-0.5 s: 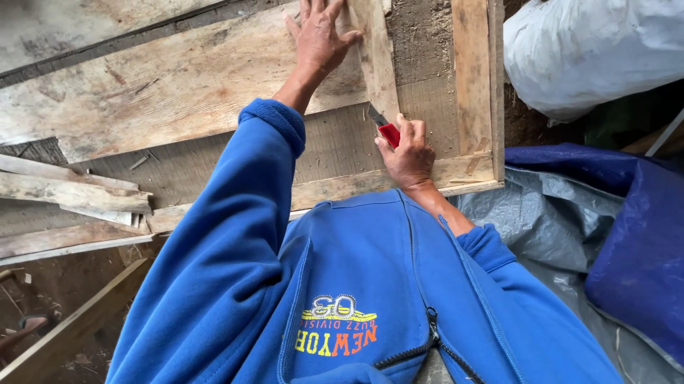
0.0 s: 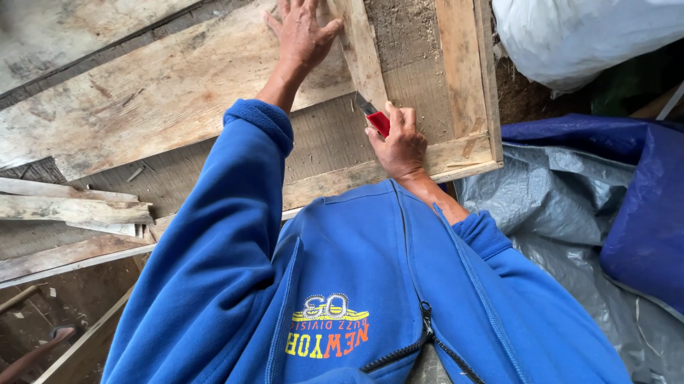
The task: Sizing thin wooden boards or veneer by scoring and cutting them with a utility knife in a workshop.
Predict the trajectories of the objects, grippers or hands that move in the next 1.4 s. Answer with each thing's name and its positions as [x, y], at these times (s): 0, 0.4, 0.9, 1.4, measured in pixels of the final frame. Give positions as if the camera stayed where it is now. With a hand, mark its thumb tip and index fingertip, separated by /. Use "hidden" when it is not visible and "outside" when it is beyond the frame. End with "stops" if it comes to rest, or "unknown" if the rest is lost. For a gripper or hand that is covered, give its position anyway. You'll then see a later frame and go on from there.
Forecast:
left hand: [341, 24]/outside [341, 22]/outside [342, 21]/outside [359, 44]/outside

